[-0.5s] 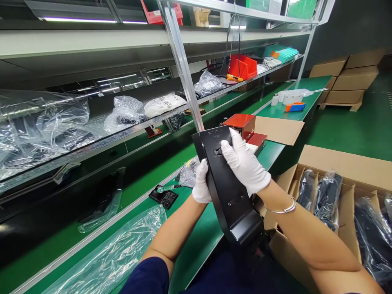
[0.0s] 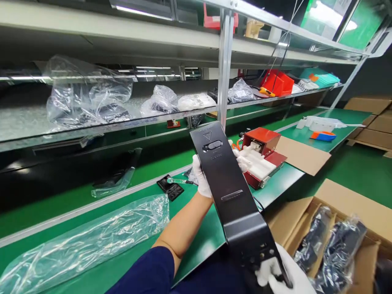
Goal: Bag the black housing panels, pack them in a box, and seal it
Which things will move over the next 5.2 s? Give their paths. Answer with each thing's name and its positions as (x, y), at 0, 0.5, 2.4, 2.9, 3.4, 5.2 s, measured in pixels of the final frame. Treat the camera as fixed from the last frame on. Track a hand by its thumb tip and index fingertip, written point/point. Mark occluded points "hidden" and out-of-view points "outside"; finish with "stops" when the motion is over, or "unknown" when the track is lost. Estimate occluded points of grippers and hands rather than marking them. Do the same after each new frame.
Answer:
black housing panel: (232, 200) (300, 206) (275, 231) (278, 216) (277, 217) hidden
long clear plastic bag: (89, 243) (89, 243) (89, 243) (89, 243) (89, 243) (96, 228)
left hand: (194, 153)/(228, 144) (228, 167)/(249, 163) (250, 171)/(250, 155) (248, 175)/(244, 161) (243, 174)/(241, 163) (130, 225)/(131, 232)
right hand: (269, 262)/(262, 243) outside (294, 264)/outside outside/(345, 285) outside/(344, 287) unknown

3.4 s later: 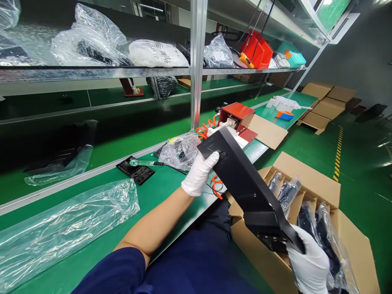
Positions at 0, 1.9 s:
long clear plastic bag: (67, 226) outside
left hand: (220, 150)/(218, 138) (71, 224)/(77, 231)

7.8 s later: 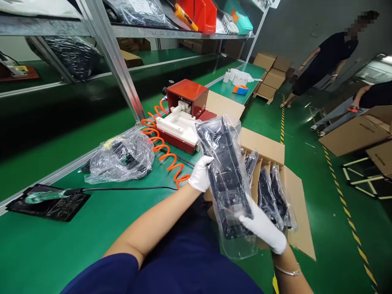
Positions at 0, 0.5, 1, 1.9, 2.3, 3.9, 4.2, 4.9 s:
black housing panel: (225, 180) (254, 172) (231, 176) (262, 163) (264, 184) stops
long clear plastic bag: (227, 184) (255, 172) (229, 176) (262, 161) (264, 184) stops
bagged black housing panel: hidden hidden (245, 162) (245, 162) (245, 162) (255, 173) (259, 175) (253, 170)
left hand: (213, 157)/(218, 155) (237, 217)/(239, 204) (216, 172)/(217, 171) (236, 190)/(237, 180) (226, 216)/(227, 208) (240, 182)/(235, 179) (238, 175)/(237, 176) (233, 176)/(232, 172)
right hand: (242, 212)/(240, 197) (257, 195)/(259, 186) (250, 209)/(255, 207) (264, 202)/(274, 191) (259, 191)/(266, 188) (238, 192)/(242, 185) (240, 189)/(243, 182) (236, 192)/(240, 184)

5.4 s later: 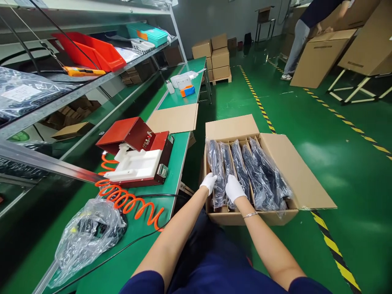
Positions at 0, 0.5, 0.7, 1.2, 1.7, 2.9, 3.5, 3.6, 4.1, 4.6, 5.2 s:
black housing panel: (241, 170) (241, 170) (241, 170) (241, 170) (239, 169) (233, 165) (233, 167) (237, 166) (240, 172) (247, 173) (247, 173)
long clear plastic bag: (241, 170) (241, 170) (241, 170) (241, 170) (239, 169) (233, 165) (233, 167) (237, 166) (240, 172) (247, 173) (247, 173)
bagged black housing panel: (228, 166) (228, 170) (228, 171) (219, 169) (218, 174) hidden hidden hidden (226, 169) stops
bagged black housing panel: (256, 176) (256, 176) (256, 176) (256, 176) (256, 176) (256, 176) (256, 176) (256, 176) (255, 174) (247, 165) (241, 168)
left hand: (218, 174)/(219, 175) (221, 174)/(220, 179) (219, 176)/(218, 180) (225, 165)/(225, 166) (218, 167)/(217, 165) (234, 163)/(228, 160) (230, 166)/(225, 159) (236, 167)/(225, 156) (239, 167)/(230, 156) (250, 165)/(247, 160) (248, 171)/(243, 164)
right hand: (230, 184)/(227, 177) (229, 180)/(231, 166) (228, 183)/(230, 167) (227, 177)/(225, 170) (239, 176)/(240, 170) (242, 194)/(234, 180) (234, 203)/(224, 190) (236, 201)/(228, 188) (258, 181)/(260, 177) (256, 196)/(256, 181) (251, 206)/(244, 197)

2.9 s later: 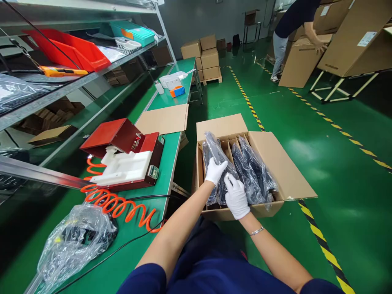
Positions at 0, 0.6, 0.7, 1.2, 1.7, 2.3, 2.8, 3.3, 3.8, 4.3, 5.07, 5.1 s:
black housing panel: (221, 163) (222, 165) (225, 164) (228, 169) stops
long clear plastic bag: (221, 163) (222, 165) (225, 164) (228, 169) stops
bagged black housing panel: (245, 173) (245, 173) (245, 173) (244, 171) (236, 163) (230, 165) (239, 166) (242, 165) (240, 171) stops
bagged black housing panel: (258, 167) (258, 167) (258, 167) (258, 167) (258, 167) (258, 167) (258, 167) (258, 167) (258, 170) (228, 164) (243, 146) (248, 141)
left hand: (224, 162)/(218, 159) (220, 165)/(215, 158) (226, 165)/(216, 155) (229, 165)/(220, 155) (239, 163)/(236, 158) (236, 168)/(232, 162) (236, 180)/(230, 168) (234, 190)/(232, 177) (234, 187)/(232, 176) (224, 164)/(223, 155) (227, 175)/(223, 161) (227, 176)/(222, 162)
right hand: (232, 191)/(225, 178) (226, 200)/(216, 188) (227, 198)/(219, 186) (247, 177)/(249, 173) (245, 192)/(245, 178) (242, 202)/(234, 193) (244, 178)/(246, 165) (245, 182)/(244, 174) (265, 177)/(262, 170) (250, 189)/(248, 183) (257, 175)/(264, 163) (259, 172)/(267, 160)

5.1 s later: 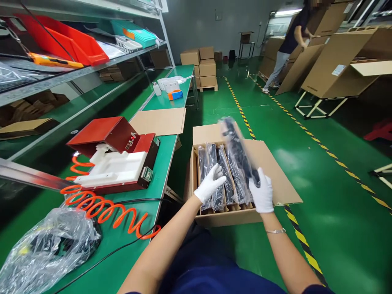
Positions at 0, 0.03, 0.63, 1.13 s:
bagged black housing panel: (239, 152) (244, 147) (246, 168) (241, 165)
left hand: (225, 178)/(220, 165) (224, 180)/(218, 166) (217, 192)/(216, 182) (207, 212)/(209, 198)
right hand: (252, 180)/(258, 168) (253, 177)/(261, 165) (250, 178)/(251, 172) (228, 168)/(233, 160)

